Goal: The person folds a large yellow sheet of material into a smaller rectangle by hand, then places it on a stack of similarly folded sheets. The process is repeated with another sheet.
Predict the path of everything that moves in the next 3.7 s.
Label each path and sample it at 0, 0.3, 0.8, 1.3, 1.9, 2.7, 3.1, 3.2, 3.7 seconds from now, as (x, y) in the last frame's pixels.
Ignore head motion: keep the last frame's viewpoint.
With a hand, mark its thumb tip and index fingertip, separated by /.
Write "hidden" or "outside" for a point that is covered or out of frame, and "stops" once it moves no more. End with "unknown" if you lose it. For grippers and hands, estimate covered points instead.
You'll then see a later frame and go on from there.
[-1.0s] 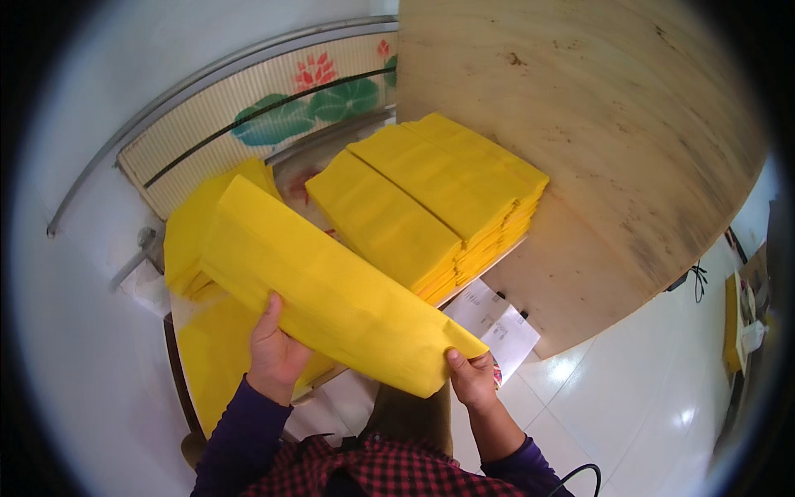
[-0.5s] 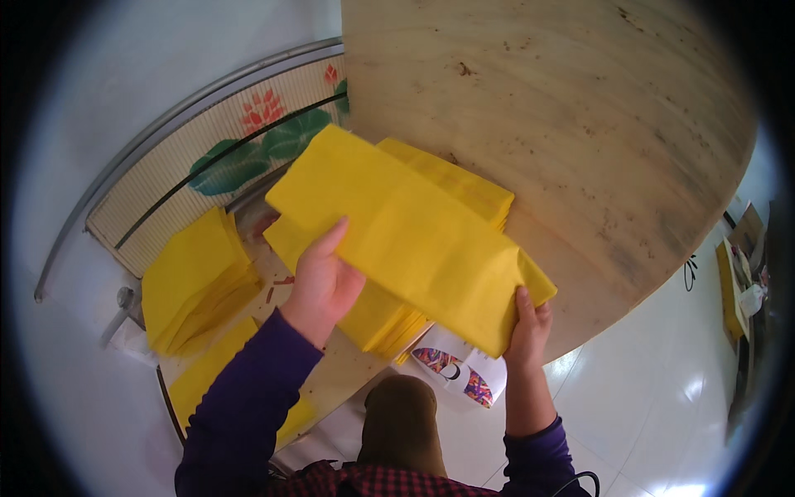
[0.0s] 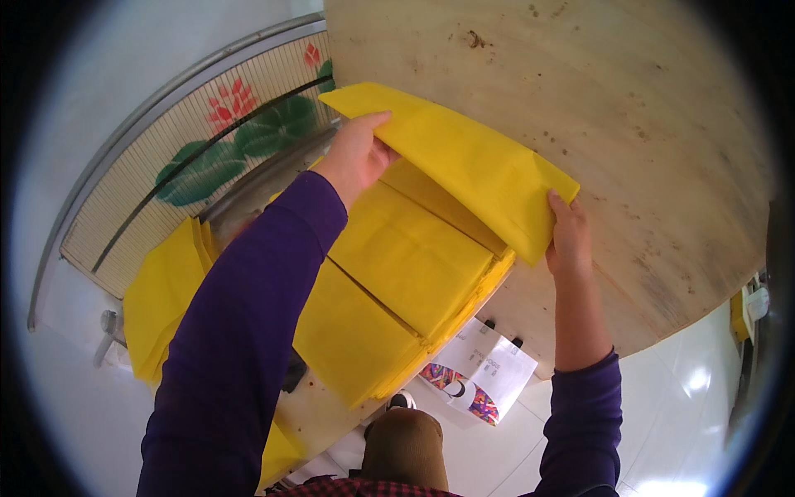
folded yellow sheet: (466, 159) (456, 173) (445, 184) (442, 188) (441, 189) (430, 182) stops
left hand: (387, 110)/(393, 105) (383, 124)/(387, 123) (378, 142)/(379, 139) (359, 140)/(358, 137) (345, 134)/(312, 127) (127, 330)/(107, 305) (177, 436)/(161, 418) (195, 443)/(178, 426) (217, 444)/(202, 428)
right hand: (554, 191)/(545, 183) (527, 189)/(523, 188) (522, 202)/(523, 197) (524, 205)/(535, 188) (528, 207)/(536, 194) (533, 215)/(539, 200) (444, 367)/(444, 319) (339, 417)/(332, 393) (291, 347)/(297, 326)

